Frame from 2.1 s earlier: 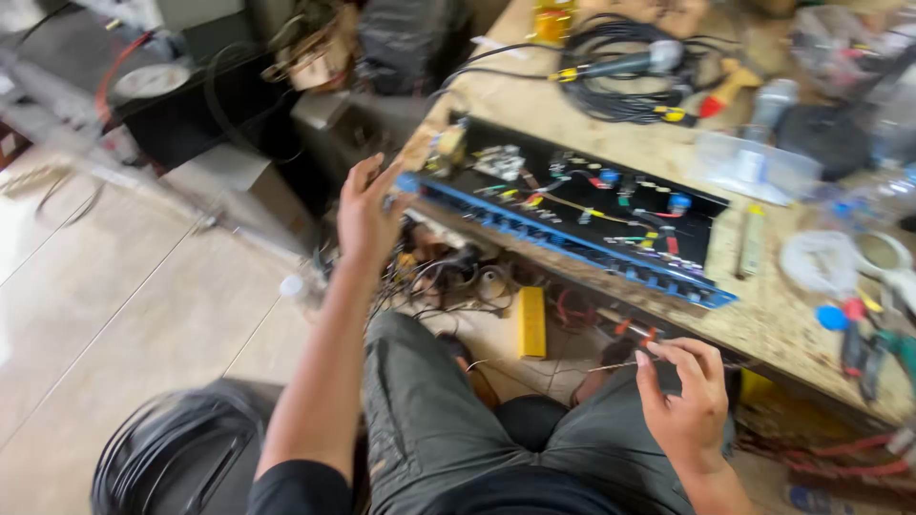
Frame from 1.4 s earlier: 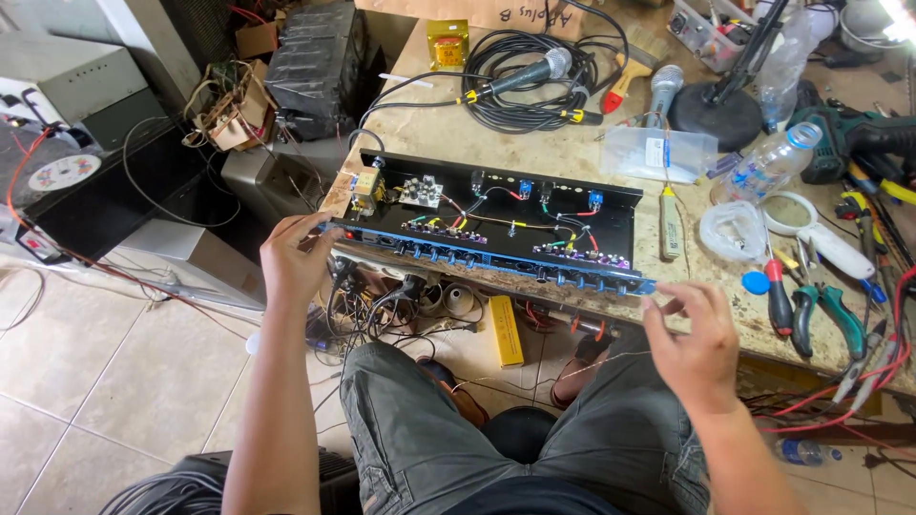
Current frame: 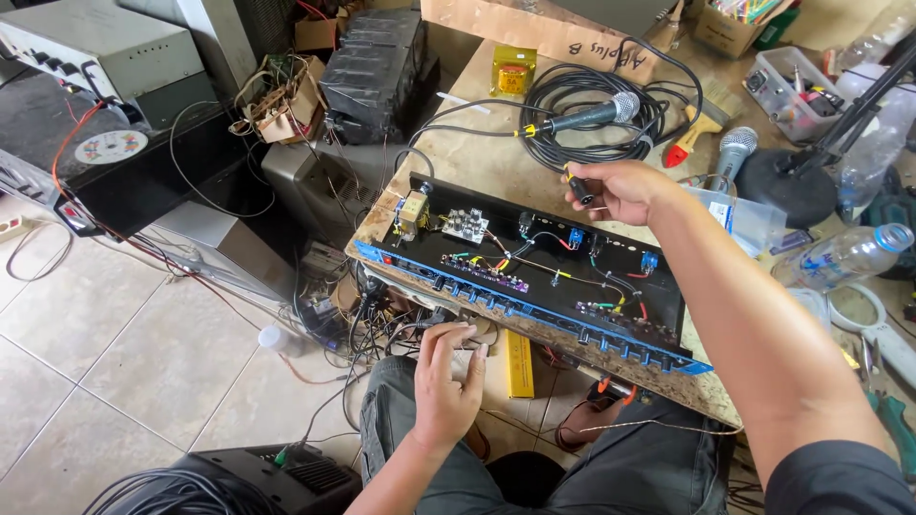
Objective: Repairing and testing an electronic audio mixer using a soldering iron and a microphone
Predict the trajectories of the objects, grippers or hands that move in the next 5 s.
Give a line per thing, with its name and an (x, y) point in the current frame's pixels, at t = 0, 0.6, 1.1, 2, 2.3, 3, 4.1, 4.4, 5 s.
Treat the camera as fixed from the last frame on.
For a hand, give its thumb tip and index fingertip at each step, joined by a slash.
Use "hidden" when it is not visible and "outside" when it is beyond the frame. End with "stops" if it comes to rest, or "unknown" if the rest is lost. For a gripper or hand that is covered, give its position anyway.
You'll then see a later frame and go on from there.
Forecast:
black microphone cable with black and yellow XLR plug: (580, 189) (541, 192) (537, 199) (537, 202) (531, 205) (535, 196) stops
left hand: (479, 348)/(473, 330) (525, 328)/(515, 301) (532, 323)/(518, 297) (545, 328)/(522, 302) (552, 324)/(524, 300) (558, 318)/(530, 295) stops
right hand: (569, 165)/(562, 180) (540, 174)/(542, 173) (540, 187)/(538, 188) (541, 184)/(551, 192) (535, 185)/(544, 192) (525, 182)/(549, 186) (531, 187)/(541, 188) (534, 184)/(544, 189) (524, 188)/(537, 195)

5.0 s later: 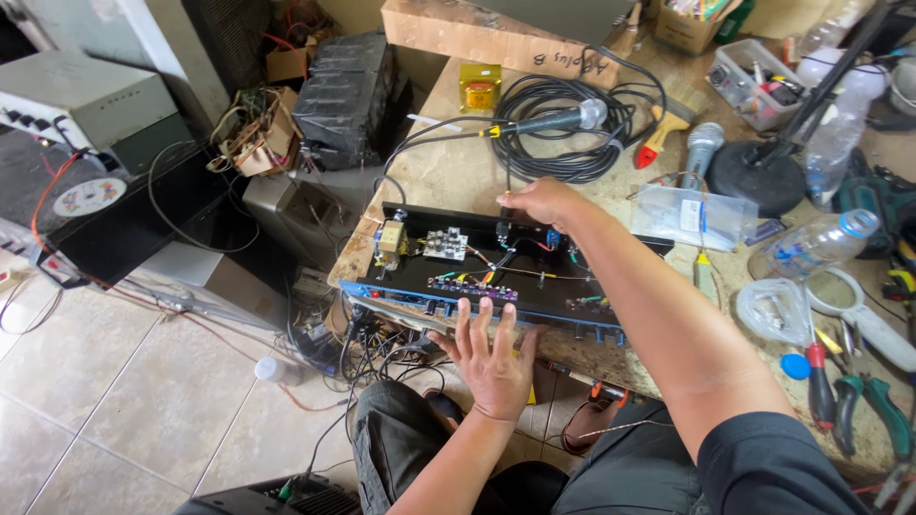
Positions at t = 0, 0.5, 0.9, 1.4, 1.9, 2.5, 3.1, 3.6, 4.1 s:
grey wired microphone with mesh head: (563, 119) (563, 119) (563, 119) (563, 119) (563, 119) (563, 119) (559, 124) (495, 100) (234, 269)
silver jack plug with thin twisted wire: (640, 187) (674, 159) (649, 194) (585, 187) (558, 205) stops
left hand: (540, 328)/(511, 307) (532, 333)/(509, 313) (533, 335)/(512, 308) (531, 332)/(510, 306) (538, 328)/(509, 305) (541, 327)/(511, 307) (512, 383)/(493, 364) (398, 443)/(384, 431) (383, 468)/(373, 457)
right hand: (496, 200)/(511, 204) (668, 145)/(662, 164) (635, 180)/(665, 185) (585, 160)/(594, 162) (549, 186)/(558, 186) (548, 209)/(560, 211) (545, 112)/(558, 118) (477, 85)/(490, 81) (233, 209)/(272, 242)

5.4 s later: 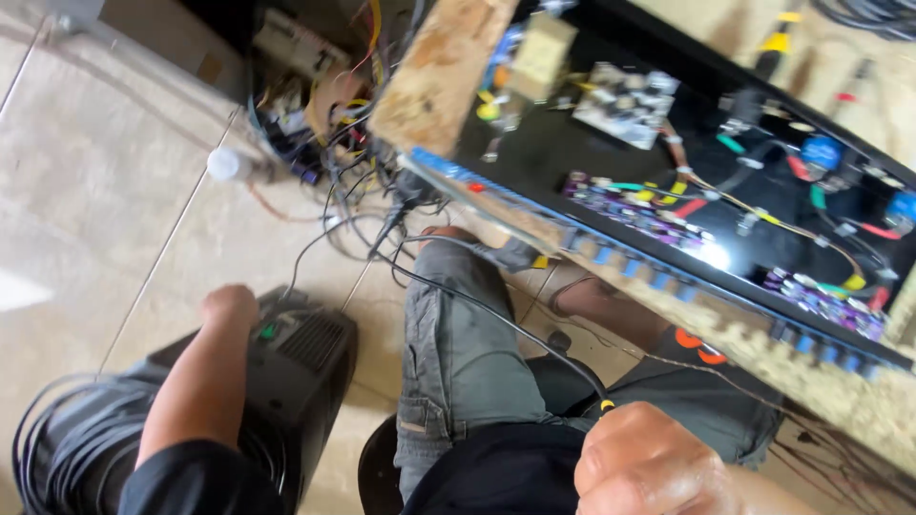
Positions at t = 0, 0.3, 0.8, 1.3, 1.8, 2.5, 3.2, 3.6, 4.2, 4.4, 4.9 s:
left hand: (250, 308)/(241, 303) (252, 317)/(245, 310) (249, 319)/(245, 317) (247, 316)/(245, 317) (236, 280)/(225, 284) (334, 270)/(335, 275) (678, 287)/(672, 282) (665, 292)/(657, 291) (604, 251)/(606, 265) (604, 264)/(609, 275) (603, 275)/(604, 285)
right hand: (615, 511)/outside outside outside outside outside outside outside outside outside outside outside

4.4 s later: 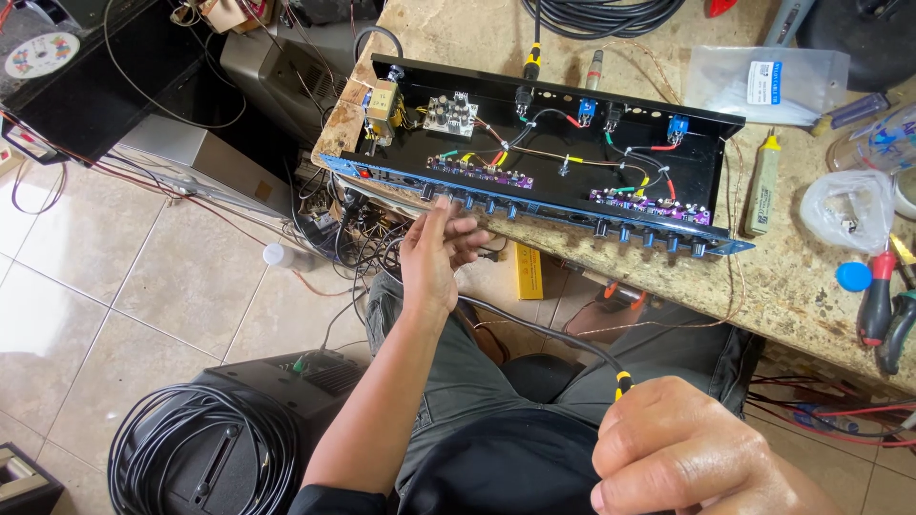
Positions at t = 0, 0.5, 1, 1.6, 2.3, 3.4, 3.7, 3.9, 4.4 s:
left hand: (444, 202)/(457, 213) (451, 212)/(455, 219) (446, 204)/(451, 212) (452, 205)/(450, 212) (489, 210)/(490, 223) (464, 206)/(473, 215) (459, 207)/(470, 217) (452, 210)/(468, 217) (467, 207)/(470, 221)
right hand: (639, 502)/(611, 505) (646, 501)/(618, 505) (639, 506)/(626, 505) (638, 511)/(641, 510) (651, 509)/(614, 502) (647, 501)/(622, 499) (641, 508)/(638, 502) (645, 497)/(608, 493) (640, 493)/(600, 494)

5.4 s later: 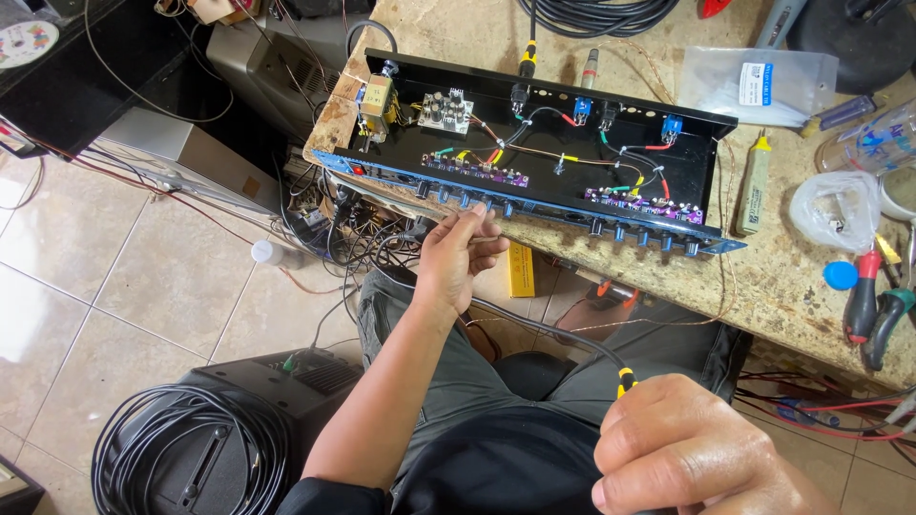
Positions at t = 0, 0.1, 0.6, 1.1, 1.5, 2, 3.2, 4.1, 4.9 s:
grey wired microphone with mesh head: hidden hidden hidden hidden hidden outside hidden hidden (503, 377)
left hand: (483, 208)/(488, 216) (481, 208)/(490, 217) (479, 208)/(490, 218) (482, 219)/(491, 224) (479, 243)/(486, 240) (415, 311)/(424, 311) (433, 308)/(441, 306) (589, 363)/(603, 323) (530, 431)/(563, 308)
right hand: (645, 505)/(649, 504) (645, 507)/(672, 507) (646, 504)/(611, 503) outside/(620, 513) outside outside outside (669, 484)/(601, 482) (562, 396)/(525, 337)

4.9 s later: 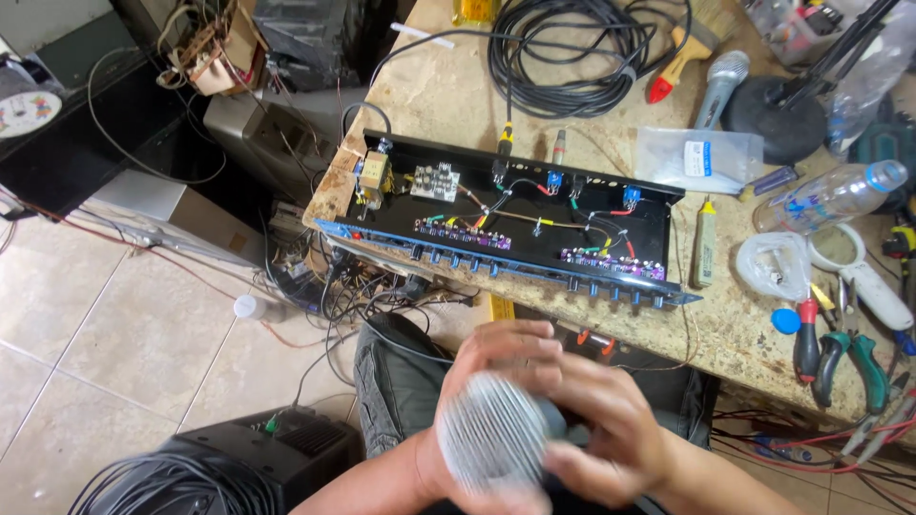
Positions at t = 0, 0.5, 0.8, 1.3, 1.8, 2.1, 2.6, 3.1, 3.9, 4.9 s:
grey wired microphone with mesh head: (501, 432) (501, 281) (505, 290) (522, 415) (507, 440) (503, 442) (494, 447) (499, 433) (485, 458) (461, 442)
left hand: (529, 480)/(550, 368) (524, 284)/(511, 270) (532, 299)/(504, 262) (527, 408)/(535, 367) (524, 503)/(555, 470) (517, 497)/(544, 472) (512, 487)/(539, 479) (526, 426)/(530, 384) (522, 510)/(542, 511) (486, 476)/(512, 502)
right hand: (552, 447)/(516, 392) (501, 131)/(537, 133) (484, 138)/(523, 152) (487, 138)/(519, 141) (489, 131)/(509, 132) (489, 134)/(512, 136) (490, 133)/(507, 145) stops

